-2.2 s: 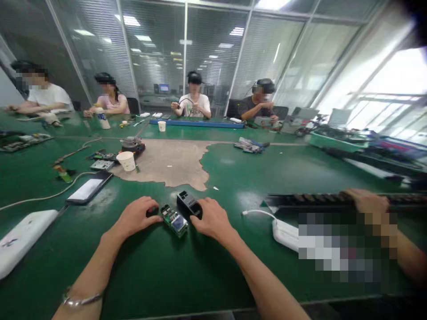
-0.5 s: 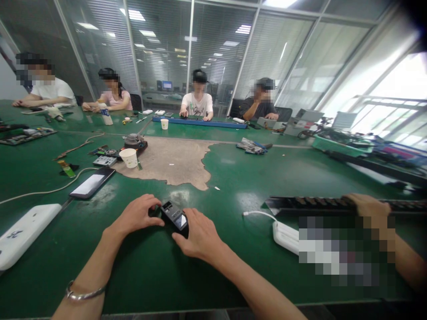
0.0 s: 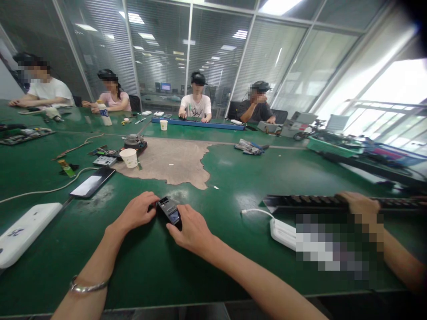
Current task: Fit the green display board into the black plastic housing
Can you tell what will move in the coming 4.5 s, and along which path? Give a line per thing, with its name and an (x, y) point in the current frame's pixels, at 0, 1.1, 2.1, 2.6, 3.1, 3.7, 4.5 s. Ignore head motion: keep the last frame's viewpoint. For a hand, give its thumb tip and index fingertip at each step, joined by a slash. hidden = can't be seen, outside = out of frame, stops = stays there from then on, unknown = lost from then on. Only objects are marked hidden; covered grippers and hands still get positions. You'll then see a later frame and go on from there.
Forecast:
black plastic housing: (169, 212) (184, 197) (185, 199) (171, 208) (170, 216) (168, 213) (187, 202)
left hand: (155, 208)/(161, 205) (153, 210)/(161, 205) (158, 211)/(162, 208) (160, 216)/(154, 210) (161, 223)/(161, 206) (160, 216)/(159, 203) (160, 215)/(162, 202)
right hand: (171, 226)/(176, 215) (189, 206)/(190, 196) (189, 207)/(190, 197) (178, 220)/(180, 205) (174, 229)/(176, 209) (164, 229)/(171, 217) (189, 209)/(191, 205)

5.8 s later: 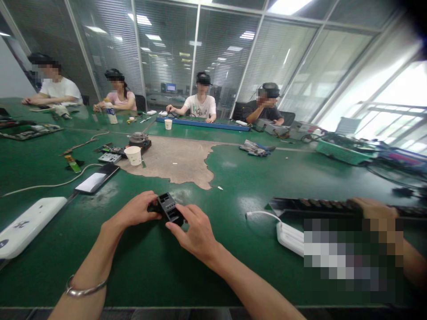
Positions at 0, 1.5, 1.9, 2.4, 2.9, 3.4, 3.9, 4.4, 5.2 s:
black plastic housing: (170, 210) (187, 202) (188, 202) (174, 205) (172, 214) (173, 205) (183, 204) (186, 203) (176, 204)
left hand: (162, 214)/(160, 207) (162, 213)/(162, 206) (164, 212)/(159, 211) (161, 213)/(159, 210) (156, 200)/(158, 200) (155, 198)/(159, 199) (157, 198)/(162, 200) (157, 203)/(165, 204) (149, 193)/(155, 192)
right hand: (171, 224)/(175, 207) (189, 214)/(194, 202) (190, 211)/(192, 201) (176, 220)/(180, 203) (169, 233)/(176, 206) (180, 220)/(182, 199) (188, 217)/(189, 198) (191, 214)/(190, 198) (179, 218)/(182, 200)

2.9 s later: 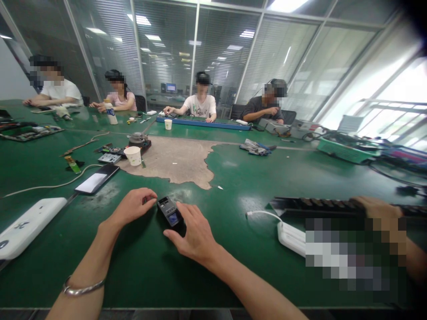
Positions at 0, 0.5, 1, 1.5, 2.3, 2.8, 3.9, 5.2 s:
black plastic housing: (171, 214) (172, 205) (182, 204) (185, 203) (174, 204) (166, 210) (173, 205) (178, 209)
left hand: (156, 200)/(157, 200) (154, 198)/(158, 199) (156, 198)/(161, 200) (157, 203)/(164, 204) (148, 193)/(155, 192) (149, 193)/(156, 192) (156, 196)/(163, 195) (155, 204)/(164, 196)
right hand: (168, 233)/(175, 206) (179, 220)/(180, 199) (188, 217)/(188, 198) (190, 214)/(189, 198) (178, 218)/(181, 200) (166, 230)/(170, 215) (178, 215)/(182, 195) (180, 223)/(183, 201)

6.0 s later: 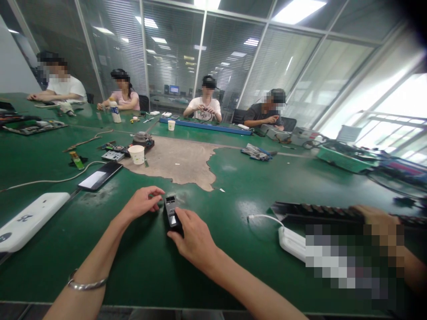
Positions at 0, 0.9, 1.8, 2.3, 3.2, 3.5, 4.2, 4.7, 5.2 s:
black plastic housing: (173, 214) (191, 202) (194, 206) (179, 207) (170, 212) (172, 214) (184, 201) (197, 208) (197, 204)
left hand: (162, 198)/(165, 195) (163, 203)/(170, 198) (167, 205)/(172, 200) (166, 205)/(172, 201) (162, 203)/(170, 197) (163, 202)/(169, 200) (159, 207)/(169, 201) (166, 218)/(178, 199) (167, 217)/(177, 202)
right hand: (172, 234)/(174, 212) (195, 209)/(202, 188) (196, 218)/(198, 215) (180, 222)/(182, 207) (173, 226)/(179, 197) (167, 228)/(178, 211) (186, 211)/(190, 203) (198, 218)/(205, 211) (200, 212)/(202, 211)

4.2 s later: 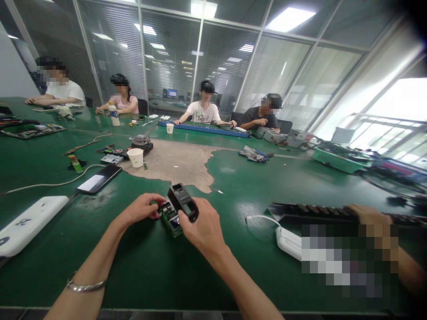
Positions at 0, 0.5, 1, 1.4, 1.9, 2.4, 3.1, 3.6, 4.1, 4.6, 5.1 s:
black plastic housing: (183, 202) (195, 209) (195, 205) (177, 209) (173, 216) (174, 211) (200, 213) (190, 207) (176, 214) (176, 216) (179, 208)
left hand: (158, 208)/(168, 203) (165, 219)/(176, 200) (166, 219)/(175, 204) (160, 208)/(168, 199) (161, 207)/(167, 200) (163, 207)/(167, 203) (163, 214)/(173, 204) (163, 212)/(173, 201) (159, 207)/(169, 198) (166, 201)/(170, 202) (166, 202)/(168, 203)
right hand: (184, 212)/(188, 204) (197, 219)/(204, 212) (199, 213)/(200, 212) (179, 217)/(184, 217) (169, 232)/(181, 222) (174, 221)/(180, 215) (199, 222)/(206, 210) (193, 214)/(196, 219) (174, 223)/(183, 223) (172, 226)/(181, 218) (179, 217)/(185, 214)

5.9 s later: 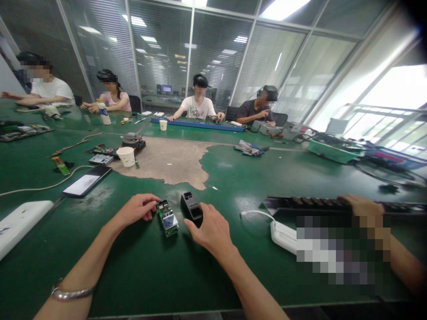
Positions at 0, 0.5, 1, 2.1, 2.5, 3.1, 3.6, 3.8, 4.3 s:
black plastic housing: (191, 208) (180, 204) (166, 211) (167, 215) (187, 197) (188, 205) (172, 208) (170, 210) (169, 213)
left hand: (158, 203)/(161, 202) (158, 203)/(161, 203) (156, 201)/(159, 201) (158, 196)/(161, 200) (155, 192)/(158, 199) (159, 197)/(160, 205) (159, 196)/(160, 209) (158, 194)/(158, 209) (160, 199)/(157, 209)
right hand: (190, 219)/(199, 211) (184, 213)/(189, 217) (163, 222)/(175, 219) (166, 227)/(173, 222) (191, 207)/(195, 206) (192, 216)/(200, 210) (177, 215)/(182, 217) (173, 218)/(180, 219) (170, 225)/(177, 217)

